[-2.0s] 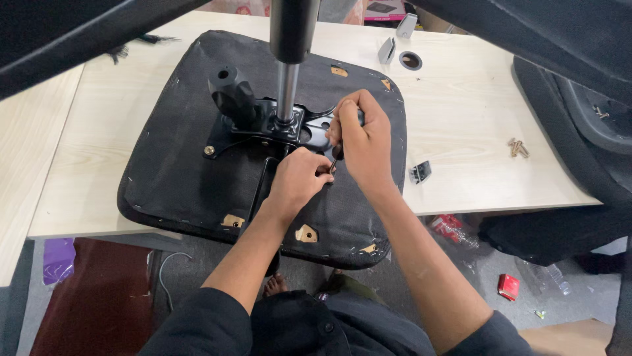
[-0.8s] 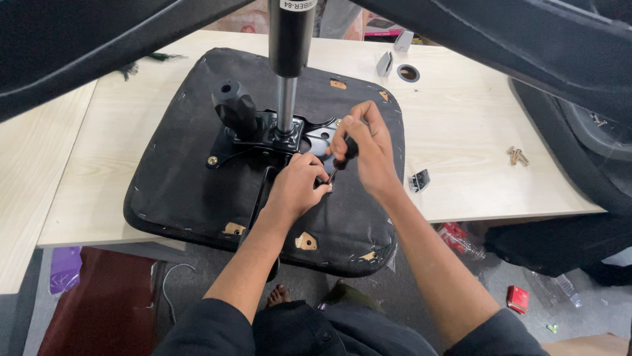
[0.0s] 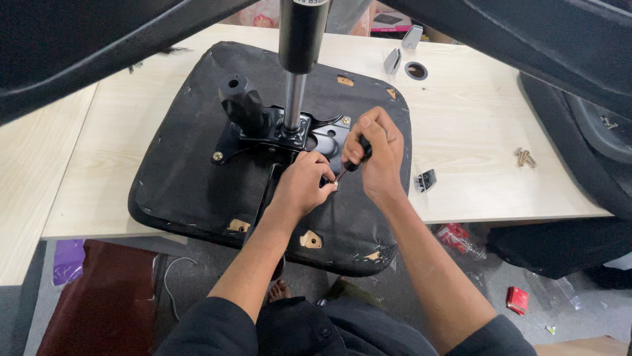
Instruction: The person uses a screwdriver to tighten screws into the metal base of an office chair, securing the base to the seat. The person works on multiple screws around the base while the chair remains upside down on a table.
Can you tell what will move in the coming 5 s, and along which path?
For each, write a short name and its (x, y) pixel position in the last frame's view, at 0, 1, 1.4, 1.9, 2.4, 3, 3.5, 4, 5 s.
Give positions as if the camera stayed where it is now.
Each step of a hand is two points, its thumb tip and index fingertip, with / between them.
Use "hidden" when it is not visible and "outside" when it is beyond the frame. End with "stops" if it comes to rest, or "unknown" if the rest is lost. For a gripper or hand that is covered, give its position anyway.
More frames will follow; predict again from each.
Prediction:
right hand: (366, 116)/(362, 132) (372, 122)/(362, 132) (363, 124)/(363, 125) (371, 123)/(356, 125) (376, 117)/(351, 123) (370, 120)/(363, 126) (370, 118)/(359, 122) (375, 116)/(351, 129) (371, 114)/(348, 124)

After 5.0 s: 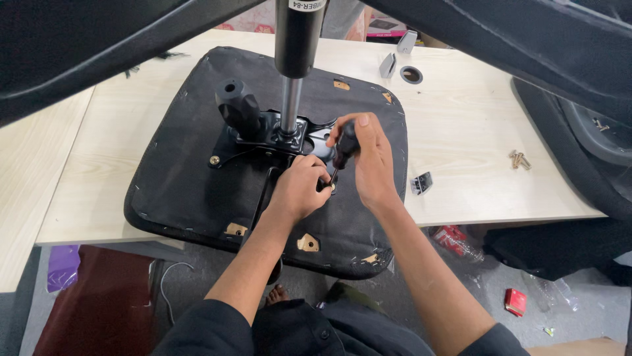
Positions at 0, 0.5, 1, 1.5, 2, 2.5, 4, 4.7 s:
left hand: (330, 190)/(325, 186) (330, 191)/(326, 186) (330, 191)/(326, 186) (333, 190)/(327, 186) (331, 191)/(325, 187) (332, 191)/(326, 187) (329, 191)/(326, 186) (337, 184)/(333, 171)
right hand: (366, 118)/(343, 128) (364, 118)/(352, 123) (364, 124)/(359, 128) (360, 124)/(336, 120) (368, 122)/(349, 123) stops

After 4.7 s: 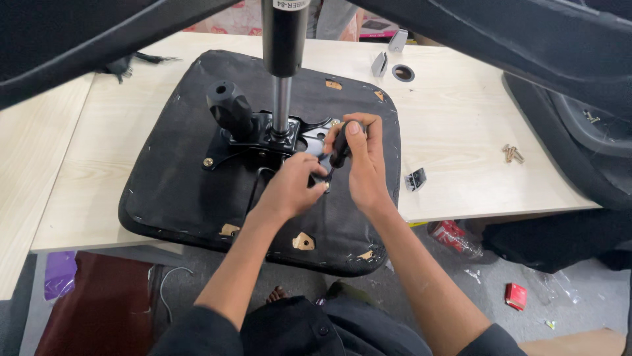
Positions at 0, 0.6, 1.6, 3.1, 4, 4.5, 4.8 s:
left hand: (332, 182)/(328, 170) (149, 251)/(145, 252) (301, 195)/(301, 178) (329, 191)/(325, 181) stops
right hand: (354, 124)/(346, 122) (361, 126)/(352, 122) (367, 119)/(365, 118) (354, 122)/(347, 118) (358, 114)/(345, 115) (356, 112)/(347, 116) (363, 116)/(354, 111)

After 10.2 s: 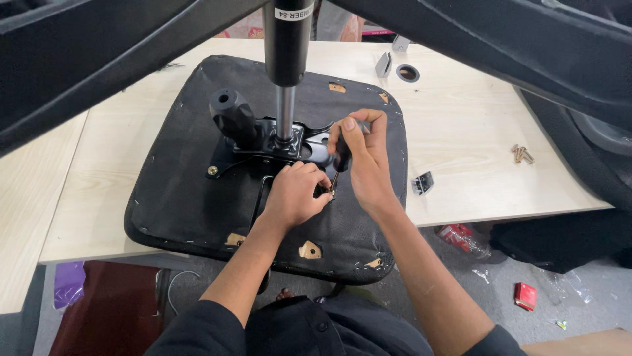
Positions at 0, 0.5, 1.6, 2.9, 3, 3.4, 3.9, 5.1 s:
right hand: (352, 118)/(348, 118) (347, 125)/(342, 123) (363, 117)/(340, 120) (352, 125)/(344, 128) (360, 122)/(341, 127) (348, 127)/(349, 123) (342, 128)/(343, 123) (354, 127)/(350, 120)

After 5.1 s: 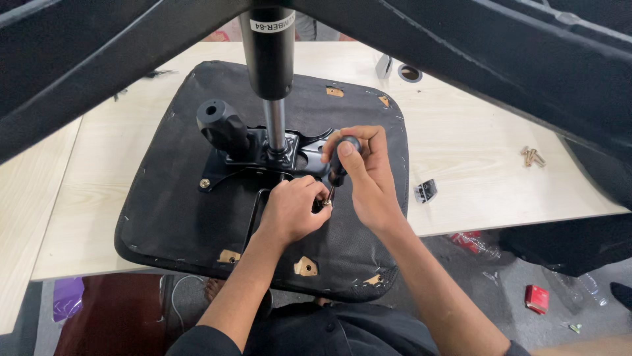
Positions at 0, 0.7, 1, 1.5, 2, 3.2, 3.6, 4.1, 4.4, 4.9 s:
right hand: (347, 144)/(342, 136) (353, 141)/(332, 140) (338, 144)/(336, 137) (332, 147)/(330, 139) (336, 145)/(334, 139) (342, 146)/(327, 140) (341, 145)/(337, 140) (337, 145)/(339, 137) (344, 146)/(324, 137) (338, 152)/(330, 152)

